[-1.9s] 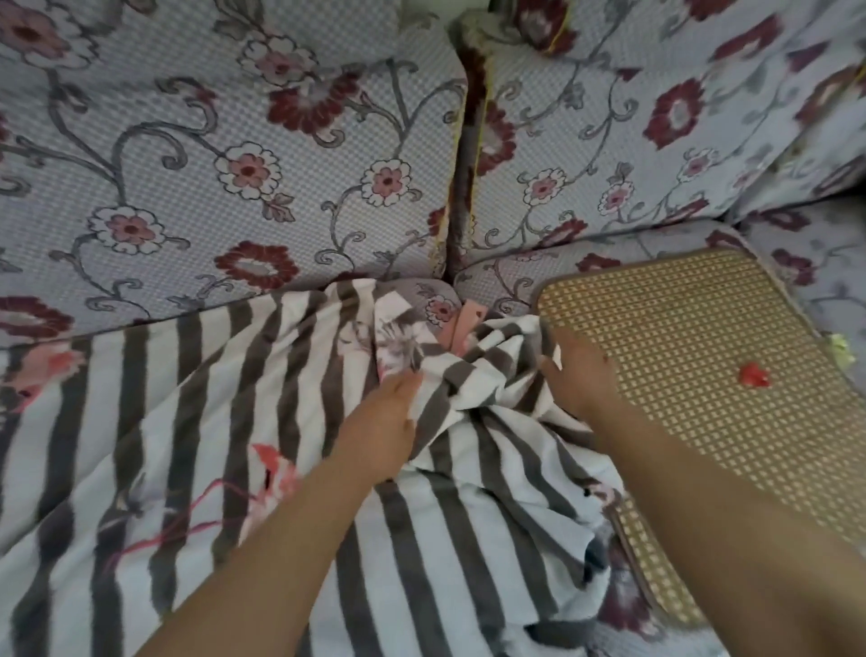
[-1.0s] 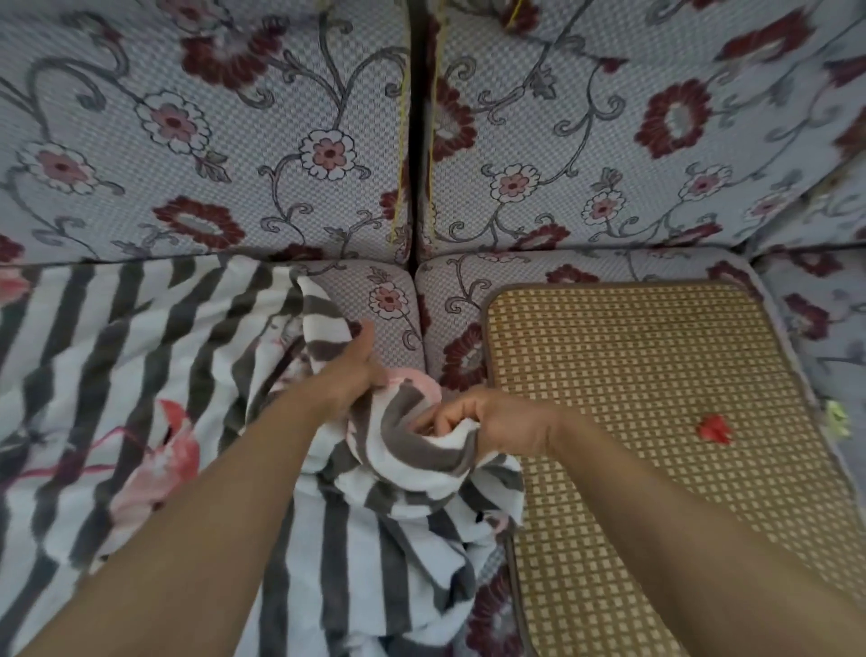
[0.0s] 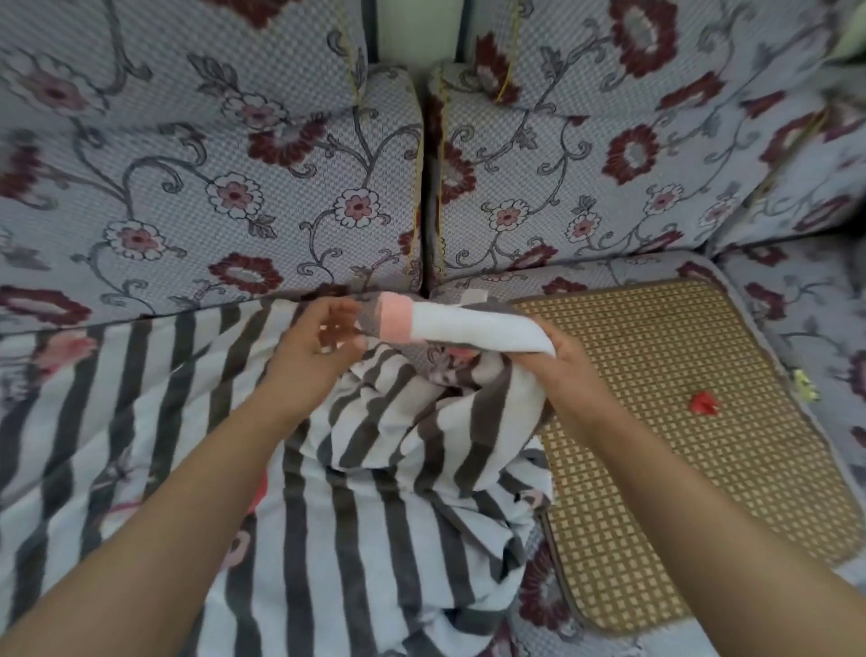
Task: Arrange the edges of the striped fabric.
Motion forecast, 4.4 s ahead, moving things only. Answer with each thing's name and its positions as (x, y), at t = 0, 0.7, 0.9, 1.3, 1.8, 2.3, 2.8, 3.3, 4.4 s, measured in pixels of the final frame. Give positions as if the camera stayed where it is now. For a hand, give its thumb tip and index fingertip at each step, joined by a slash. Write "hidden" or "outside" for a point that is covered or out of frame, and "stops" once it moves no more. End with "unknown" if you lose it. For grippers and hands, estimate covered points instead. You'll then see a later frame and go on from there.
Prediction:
striped flamingo blanket: (304, 467) (428, 421) (472, 400) (425, 420) (464, 416) (430, 430) (436, 426) (432, 460) (549, 410)
left hand: (367, 338)/(365, 311) (442, 281)/(448, 267) (453, 303)/(468, 278) (478, 411)/(480, 380) (440, 391)/(434, 377) (422, 329)/(413, 329) (389, 289)/(387, 288) (358, 319)/(357, 313) (450, 269)/(447, 267)
right hand: (503, 349)/(496, 329) (716, 289)/(699, 296) (710, 308)/(707, 306) (644, 408)/(647, 407) (658, 335)/(641, 329) (595, 358)/(584, 347) (607, 399)/(589, 406) (639, 374)/(644, 374) outside

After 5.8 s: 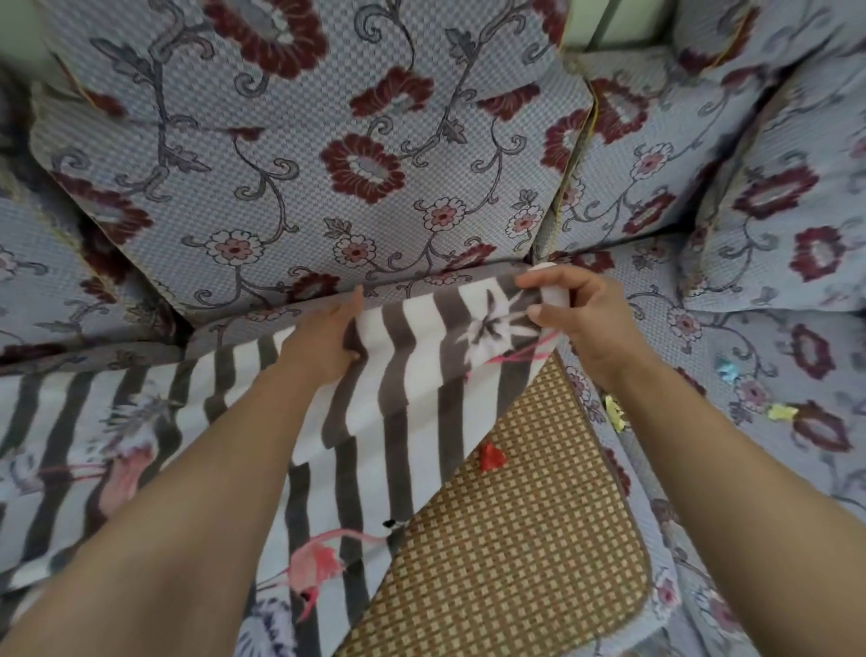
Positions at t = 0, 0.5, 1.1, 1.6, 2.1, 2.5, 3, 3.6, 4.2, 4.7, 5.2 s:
striped flamingo blanket: (318, 454) (255, 480) (53, 591) (19, 612) (299, 429) (345, 387) (321, 391) (175, 468) (108, 496) (93, 532) outside
left hand: (356, 356)/(357, 297) (267, 288)/(282, 283) (166, 423)/(215, 415) (109, 397)/(127, 391) (310, 284)/(305, 288) (370, 292)/(365, 260) (331, 314)/(317, 282) (350, 507)/(326, 467) (227, 417)/(231, 427) (271, 546)/(281, 546) (182, 621)/(219, 549)
right hand: (529, 319)/(520, 288) (534, 324)/(534, 287) (325, 410)/(269, 337) (369, 389)/(373, 384) (503, 324)/(496, 319) (500, 275)/(504, 283) (491, 258)/(490, 264) (416, 358)/(434, 349) (363, 446)/(363, 447) (353, 474)/(351, 472) (242, 549)/(227, 533)

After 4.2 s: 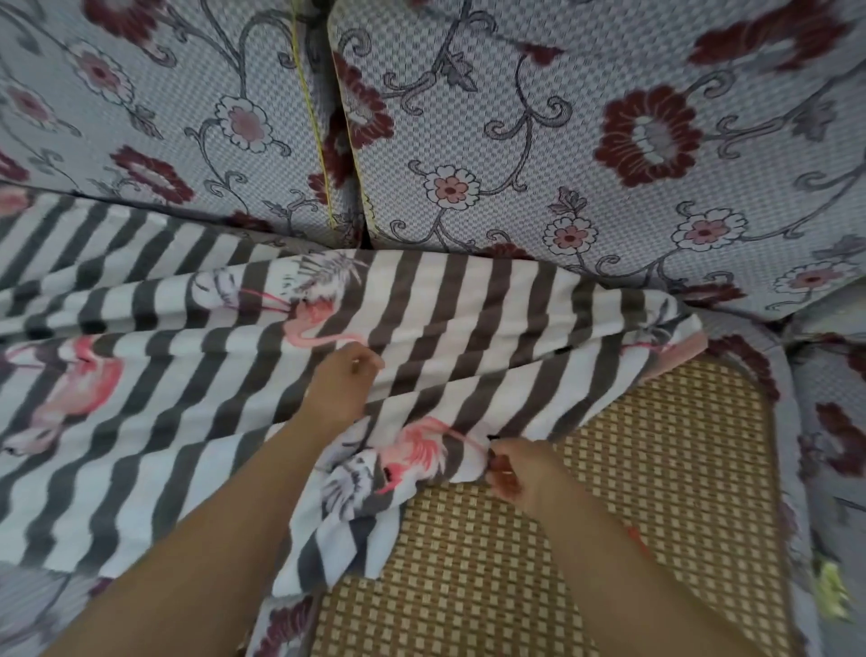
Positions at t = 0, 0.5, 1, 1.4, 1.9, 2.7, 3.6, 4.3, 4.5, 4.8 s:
striped flamingo blanket: (257, 379) (236, 407) (123, 493) (98, 490) (109, 487) (114, 601) (353, 518) (433, 464) (452, 460) (492, 465)
small red toy: (636, 538) (636, 538) (636, 538) (636, 538) (636, 538) (636, 538) (636, 538) (676, 580) (687, 592) (791, 554)
left hand: (379, 359)/(378, 371) (365, 507)/(374, 513) (277, 563)/(333, 505) outside/(316, 585) outside/(337, 594) outside (396, 641)/(415, 615) (489, 486)/(514, 460) (520, 487)/(550, 462) (578, 500)/(613, 475)
right hand: (488, 454)/(487, 454) (468, 479)/(465, 474) (351, 516)/(342, 486) (374, 512)/(361, 540) (394, 536)/(374, 566) outside outside (695, 588)/(726, 556) (703, 603)/(699, 581) (793, 561)/(799, 557)

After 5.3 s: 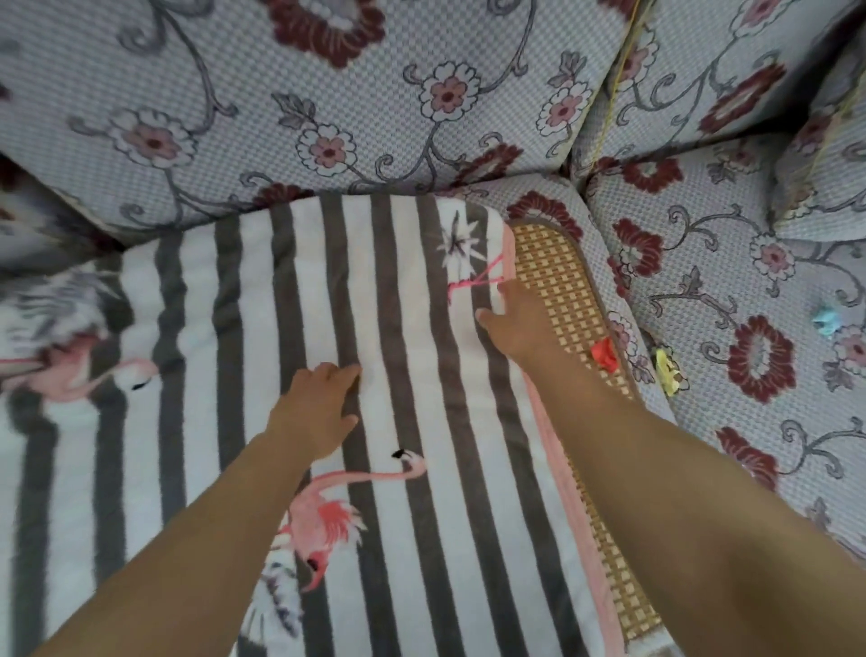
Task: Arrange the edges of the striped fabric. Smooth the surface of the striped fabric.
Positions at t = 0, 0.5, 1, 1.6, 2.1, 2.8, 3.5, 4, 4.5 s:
striped flamingo blanket: (277, 420) (233, 404) (238, 397) (235, 430) (251, 420) (227, 468) (312, 379) (461, 315) (438, 309)
left hand: (354, 410)/(353, 356) (327, 355)/(334, 323) (341, 301)/(307, 276) (274, 271)/(294, 240) (400, 333)/(391, 247) (310, 224)/(352, 265) (409, 63)/(422, 53) (511, 113)/(516, 114) (498, 200)/(525, 155)
right hand: (480, 309)/(501, 288) (437, 229)/(440, 233) (382, 384)/(337, 356) (397, 323)/(410, 319) (399, 332)/(412, 325) (387, 342)/(368, 347) (514, 234)/(506, 244) (550, 223)/(553, 220) (543, 234)/(550, 226)

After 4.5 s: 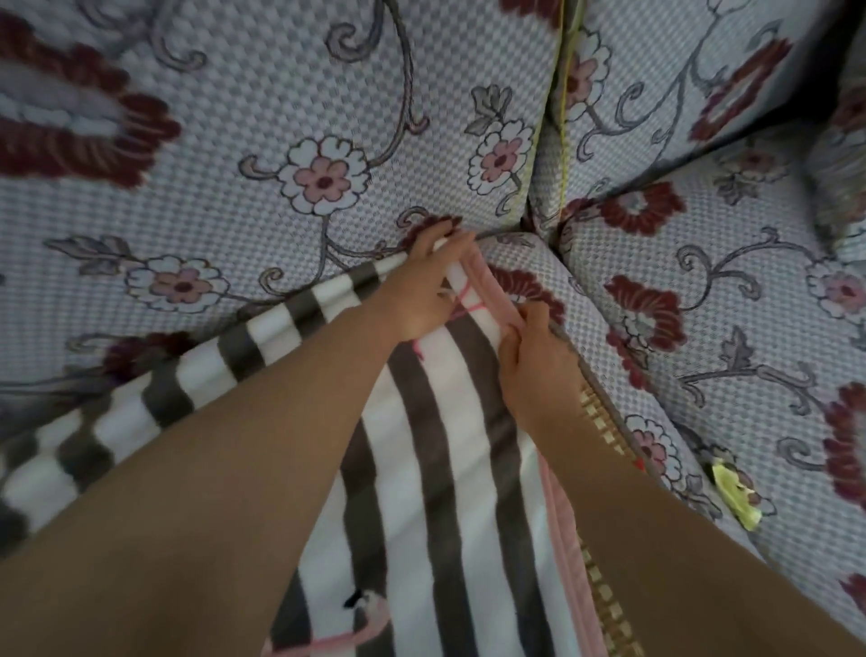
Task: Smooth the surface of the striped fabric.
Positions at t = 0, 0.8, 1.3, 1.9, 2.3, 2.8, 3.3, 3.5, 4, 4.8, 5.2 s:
striped flamingo blanket: (386, 461) outside outside outside outside outside outside outside outside outside outside
left hand: (443, 291)/(467, 225) outside outside outside outside outside outside outside outside outside outside
right hand: (513, 327)/(521, 312) outside outside outside outside outside outside outside outside unknown

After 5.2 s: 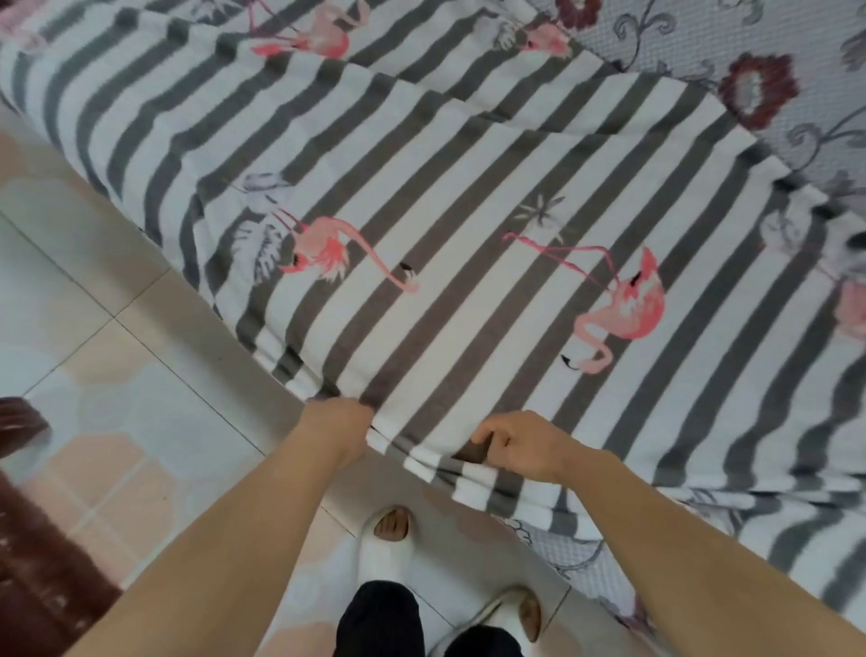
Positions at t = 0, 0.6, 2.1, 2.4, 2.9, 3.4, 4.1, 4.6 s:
striped flamingo blanket: (467, 257) (657, 338) (708, 367) (708, 367) (500, 148) (538, 167) (529, 168) (474, 143)
left hand: (355, 430)/(360, 421) (635, 540)/(644, 526) (679, 393)/(682, 394) (564, 209)/(580, 215) (523, 53)/(548, 45) (579, 55)/(571, 46) (575, 70)/(587, 54) (483, 88)/(501, 69)
right hand: (491, 452)/(474, 446) (714, 574)/(697, 551) (793, 475)/(751, 458) (677, 282)/(656, 277) (569, 158)/(592, 146) (554, 181)/(586, 158) (558, 179)/(587, 156) (553, 153)/(580, 140)

